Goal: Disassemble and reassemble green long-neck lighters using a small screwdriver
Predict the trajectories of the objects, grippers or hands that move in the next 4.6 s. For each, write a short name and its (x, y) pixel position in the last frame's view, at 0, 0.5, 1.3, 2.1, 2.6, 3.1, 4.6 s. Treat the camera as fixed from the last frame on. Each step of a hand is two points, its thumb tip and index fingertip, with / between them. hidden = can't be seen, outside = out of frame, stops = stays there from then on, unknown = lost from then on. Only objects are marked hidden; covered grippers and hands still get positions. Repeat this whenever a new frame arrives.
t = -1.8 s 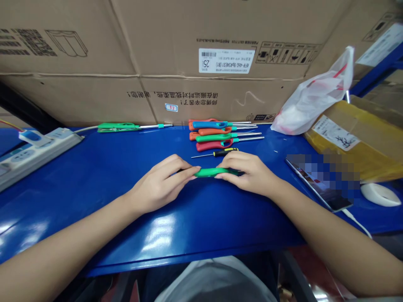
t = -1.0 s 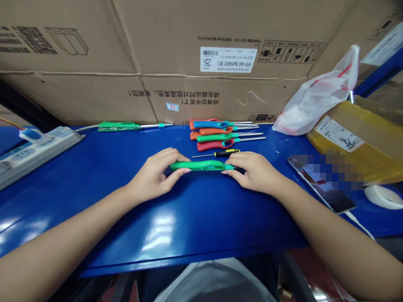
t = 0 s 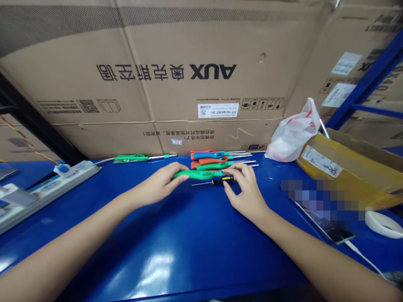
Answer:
assembled green long-neck lighter: (205, 175) (218, 147) (217, 151) stops
green lighter cover half: (131, 157) (131, 157) (131, 158) (184, 201) (196, 205) (201, 199) (205, 194)
green lighter base shell half: (131, 160) (131, 160) (131, 161) (185, 203) (197, 211) (200, 211) (203, 216)
metal lighter neck with white wires and igniter: (153, 158) (153, 158) (161, 157) (203, 211) (227, 211) (228, 212) (230, 215)
teal plastic trigger: hidden hidden hidden hidden hidden (205, 209) (216, 211)
left hand: (190, 176)/(190, 174) (206, 150)/(205, 144) (160, 164)/(163, 158) (182, 208)/(201, 193) (191, 214)/(196, 202) (191, 202)/(196, 199) (199, 221)/(198, 214)
right hand: (226, 183)/(221, 174) (226, 182)/(220, 178) (227, 185)/(220, 177) (219, 191)/(218, 192) (221, 222)/(223, 206) (222, 203)/(226, 206) (217, 219)/(223, 215)

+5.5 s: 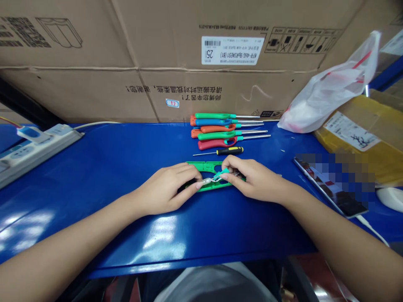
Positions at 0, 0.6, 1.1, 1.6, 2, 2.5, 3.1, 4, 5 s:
green lighter base shell half: (208, 187) (207, 191) (206, 190) (203, 192) (201, 192) (202, 196) (204, 195) (207, 199) (207, 199)
metal lighter neck with white wires and igniter: (236, 175) (229, 180) (230, 175) (230, 182) (229, 188) (225, 192) (223, 189) (226, 182) (229, 181)
teal plastic trigger: (221, 174) (220, 178) (217, 177) (219, 181) (218, 183) (220, 188) (223, 178) hidden hidden
left hand: (202, 185)/(200, 187) (202, 182)/(199, 180) (202, 182)/(200, 178) (201, 184)/(204, 180) (207, 198)/(207, 185) (209, 203)/(207, 189) (209, 202)/(205, 192) (202, 183)/(207, 182) (205, 188)/(205, 190)
right hand: (221, 176)/(225, 176) (223, 174)/(226, 176) (221, 177)/(221, 172) (218, 186)/(212, 182) (214, 190)/(211, 185) (216, 195)/(212, 191) (218, 180)/(218, 180) (221, 186)/(218, 185) (217, 183)/(217, 186)

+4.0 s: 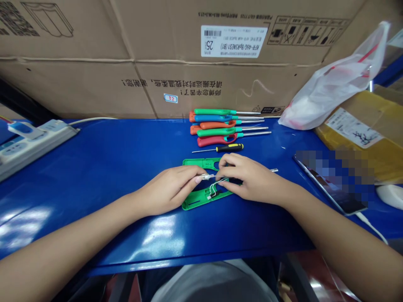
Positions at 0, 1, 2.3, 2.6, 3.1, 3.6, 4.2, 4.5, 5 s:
green lighter base shell half: (205, 196) (205, 196) (211, 197) (213, 200) (212, 200) (212, 197) (208, 189) (206, 186) (206, 186)
metal lighter neck with white wires and igniter: (225, 180) (228, 179) (234, 177) (232, 181) (237, 180) (235, 172) (239, 178) (238, 171) (238, 182)
teal plastic trigger: hidden hidden (229, 174) (235, 166) stops
left hand: (201, 180)/(206, 180) (204, 185)/(204, 187) (201, 208)/(197, 191) (199, 211)/(200, 196) (198, 211)/(198, 198) (199, 209)/(198, 196) (196, 201)/(195, 187) (196, 198)/(194, 185) (195, 196)/(194, 184)
right hand: (221, 183)/(217, 183) (216, 180)/(216, 184) (237, 175)/(226, 172) (231, 179)/(223, 173) (235, 168)/(233, 167) (229, 174)/(232, 173) (244, 180)/(243, 177) (241, 174)/(241, 173) (244, 181)/(240, 184)

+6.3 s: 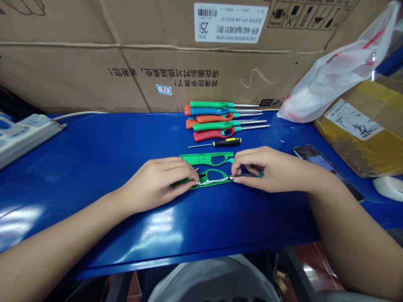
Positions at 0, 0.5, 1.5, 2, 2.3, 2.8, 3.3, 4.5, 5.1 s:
metal lighter neck with white wires and igniter: (234, 177) (233, 176) (234, 184) (237, 185) (235, 179) (228, 183) (220, 187) (230, 173) (232, 176)
left hand: (195, 183)/(198, 183) (196, 182)/(210, 181) (193, 172)/(205, 171) (192, 176)/(205, 174) (196, 178)/(204, 174) (201, 196)/(211, 180) (202, 192)/(209, 187) (197, 182)/(203, 176) (196, 178)/(206, 176)
right hand: (238, 180)/(236, 179) (239, 176)/(231, 179) (241, 184)/(236, 189) (241, 187)/(241, 192) (238, 182)/(237, 186) (230, 185)/(228, 188) (222, 189)/(221, 193) (233, 177)/(229, 175) (236, 178)/(236, 178)

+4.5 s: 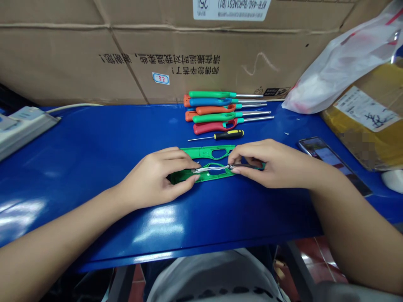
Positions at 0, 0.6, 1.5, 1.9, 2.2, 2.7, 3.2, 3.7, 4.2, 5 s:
teal plastic trigger: (235, 154) (235, 154) (235, 154) (235, 154) (235, 154) (234, 154) (227, 155) (228, 143) (228, 152) (225, 156)
right hand: (235, 171)/(230, 169) (238, 172)/(238, 172) (237, 168)/(231, 172) (233, 172)/(236, 176) (232, 173)/(237, 175) (236, 158)/(238, 153) (225, 158)/(221, 154) (225, 142)/(223, 146) (222, 142)/(230, 164) (220, 164)/(224, 163)

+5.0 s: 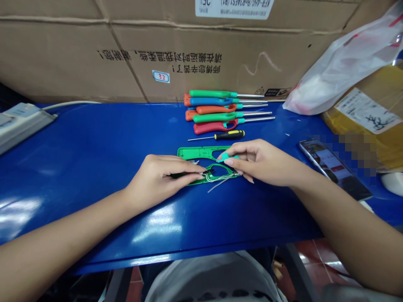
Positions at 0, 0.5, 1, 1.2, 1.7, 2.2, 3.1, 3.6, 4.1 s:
green lighter base shell half: (203, 177) (203, 180) (203, 184) (203, 185) (202, 188) (202, 190) (202, 191) (205, 192) (207, 192)
metal lighter neck with white wires and igniter: (238, 174) (238, 174) (231, 180) (229, 181) (229, 183) (228, 184) (228, 185) (230, 185) (233, 186)
teal plastic trigger: (227, 157) (220, 169) (220, 172) (218, 175) (217, 177) (217, 179) (217, 179) (220, 178) (222, 177)
left hand: (203, 179)/(208, 174) (201, 180)/(209, 176) (201, 181)/(208, 178) (202, 182)/(209, 180) (201, 184)/(210, 182) (201, 184)/(212, 184) (198, 185)/(212, 185) (203, 189)/(213, 184) (207, 205)/(221, 179)
right hand: (221, 165)/(224, 164) (221, 173)/(220, 169) (220, 176)/(220, 174) (217, 177)/(216, 177) (217, 179)/(215, 179) (216, 183)/(215, 180) (214, 184)/(215, 181) (215, 183)/(216, 179) (219, 181)/(222, 178)

